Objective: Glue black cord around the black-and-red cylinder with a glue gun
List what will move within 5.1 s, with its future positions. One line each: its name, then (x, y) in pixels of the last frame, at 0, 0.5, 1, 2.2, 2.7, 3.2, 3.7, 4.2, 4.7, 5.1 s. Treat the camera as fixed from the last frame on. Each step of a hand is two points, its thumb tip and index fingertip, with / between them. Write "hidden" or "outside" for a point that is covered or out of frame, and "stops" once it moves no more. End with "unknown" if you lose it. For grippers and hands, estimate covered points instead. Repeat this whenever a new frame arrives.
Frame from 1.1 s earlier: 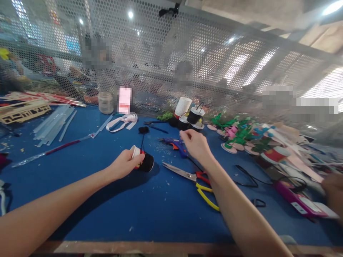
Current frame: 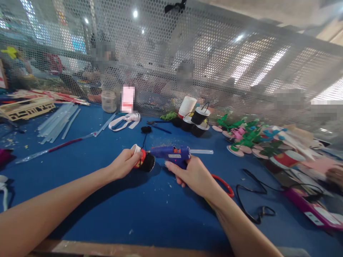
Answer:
blue hot glue gun: (174, 154) (172, 156) (168, 163) (164, 169) (171, 160) (171, 155) (172, 155) (173, 155) (189, 134) (173, 142)
left hand: (143, 152)/(136, 164) (142, 152)/(140, 162) (142, 151)/(142, 160) (142, 150)/(142, 159) (142, 151)/(138, 162) (142, 152)/(137, 164) (142, 154)/(133, 164) (141, 153)/(136, 165) (140, 152)/(131, 163) (141, 154)/(135, 167)
right hand: (166, 162)/(169, 165) (166, 166)/(170, 173) (166, 172)/(167, 173) (165, 174)/(168, 178) (167, 168)/(171, 172) (167, 164)/(171, 172) (166, 163)/(169, 169) (167, 166)/(170, 171) (183, 141)/(185, 145) (172, 140)/(174, 148)

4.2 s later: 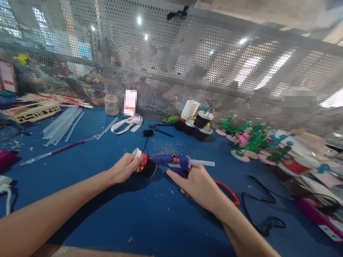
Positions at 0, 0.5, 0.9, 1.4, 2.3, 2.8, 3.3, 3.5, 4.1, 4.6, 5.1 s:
black, red and white cylinder cup: (145, 163) (144, 161) (143, 158) (143, 158) (144, 160) (148, 165) (150, 169) (147, 168) (146, 169) (150, 170) (152, 170)
blue hot glue gun: (175, 161) (192, 139) (175, 147) (181, 150) stops
left hand: (143, 157)/(138, 169) (142, 156)/(133, 167) (143, 158)/(136, 171) (146, 161)/(144, 169) (145, 161)/(142, 171) (147, 166)/(144, 179) (150, 162)/(143, 174) (149, 158)/(147, 167) (149, 158)/(150, 164) (150, 161)/(149, 171) (149, 164)/(145, 174)
right hand: (169, 171)/(172, 176) (186, 145)/(188, 149) (175, 144)/(176, 152) (154, 159)/(151, 162) (161, 156)/(158, 156) (150, 147)/(142, 155) (149, 154)/(150, 155) (155, 147)/(155, 148) (158, 144)/(159, 148) (155, 146)/(156, 151) (153, 151)/(153, 154)

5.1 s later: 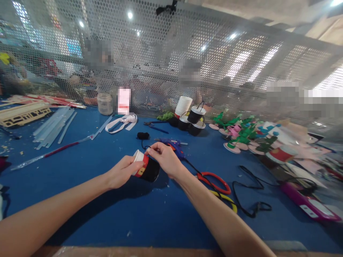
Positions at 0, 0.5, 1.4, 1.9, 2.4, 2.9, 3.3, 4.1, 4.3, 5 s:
black, red and white cylinder cup: (147, 167) (147, 168) (140, 158) (140, 163) (140, 163) (139, 160) (139, 159) stops
blue hot glue gun: (175, 146) (175, 146) (175, 146) (175, 146) (175, 146) (172, 145) (178, 134) (163, 164) (160, 166) (159, 170)
left hand: (144, 162)/(141, 171) (142, 166)/(137, 174) (138, 151)/(140, 157) (143, 156)/(138, 165) (141, 154)/(140, 163) (139, 154)/(138, 164) (138, 153)/(135, 164) (138, 151)/(140, 160) stops
right hand: (148, 149)/(148, 152) (146, 151)/(146, 153) (144, 158)/(142, 149) (139, 173)/(137, 152) (150, 161)/(151, 163) (175, 150)/(175, 151) (177, 145)/(177, 142) (162, 170)/(165, 174) (162, 171)/(166, 177) (162, 174)/(165, 180)

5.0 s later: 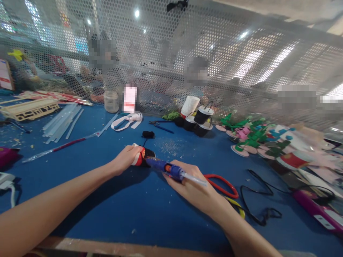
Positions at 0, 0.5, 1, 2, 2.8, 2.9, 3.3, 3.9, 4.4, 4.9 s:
blue hot glue gun: (167, 168) (172, 162) (172, 164) (176, 156) (173, 161) (171, 163) (168, 168) (169, 167) (174, 159) (172, 156)
left hand: (142, 149)/(145, 157) (144, 151)/(144, 161) (145, 150)/(143, 162) (147, 155)/(137, 165) (145, 151)/(145, 160) (144, 151)/(145, 160) (144, 150)/(144, 157) (144, 150)/(145, 158) (145, 152)/(141, 162) (146, 152)/(141, 162)
right hand: (168, 173)/(171, 179) (171, 169)/(174, 176) (171, 170)/(171, 175) (171, 165)/(180, 176) (172, 167)/(172, 174) (172, 168)/(173, 176) (169, 173)/(174, 180) (171, 172)/(173, 179) (171, 165)/(173, 172) (169, 164)/(175, 171)

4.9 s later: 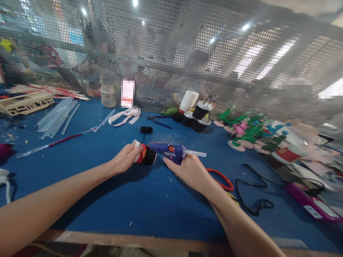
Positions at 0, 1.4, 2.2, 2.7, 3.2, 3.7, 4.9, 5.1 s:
black, red and white cylinder cup: (145, 153) (149, 155) (150, 164) (149, 169) (154, 167) (154, 166) (147, 159) (149, 169)
blue hot glue gun: (169, 150) (178, 142) hidden hidden (179, 145) stops
black cord bundle: (146, 130) (146, 130) (147, 142) stops
left hand: (144, 147)/(138, 157) (147, 152)/(137, 164) (151, 154)/(145, 165) (153, 155)/(149, 164) (152, 159)/(141, 170) (151, 164)/(139, 175) (149, 150)/(150, 158) (154, 157)/(148, 167)
right hand: (166, 159)/(172, 165) (179, 142)/(186, 149) (160, 138)/(160, 142) (163, 137)/(163, 142) (159, 141)/(160, 147) (153, 146)/(154, 151) (152, 160)/(148, 149) (158, 142)/(153, 140)

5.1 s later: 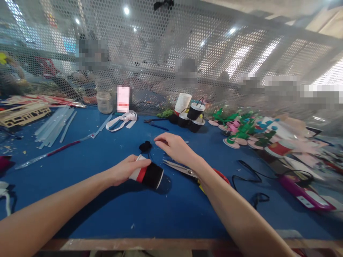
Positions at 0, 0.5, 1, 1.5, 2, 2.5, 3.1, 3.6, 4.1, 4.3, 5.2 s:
black, red and white cylinder cup: (147, 172) (145, 174) (135, 162) (133, 166) (129, 174) (127, 187) (137, 167) (136, 168) (136, 164) (136, 158) (140, 161)
blue hot glue gun: (175, 146) (175, 146) (175, 146) (175, 146) (175, 146) (175, 146) (175, 146) (175, 146) (175, 146) (173, 145) (170, 159)
black cord bundle: (145, 146) (142, 137) (177, 133) (157, 142) (168, 114) (160, 122) (150, 131) (147, 120) (163, 121) (169, 121) (169, 121)
left hand: (152, 159)/(146, 170) (151, 164)/(147, 172) (141, 152)/(139, 159) (139, 154)/(136, 158) (135, 163)/(133, 167) (135, 177)/(131, 180) (142, 154)/(140, 158) (142, 155)/(139, 160) (141, 151)/(139, 156) (140, 148)/(138, 154) (139, 152)/(140, 160)
right hand: (155, 144)/(150, 143) (150, 139)/(144, 137) (181, 131)/(175, 131) (157, 136)/(157, 136) (169, 109)/(167, 112) unknown

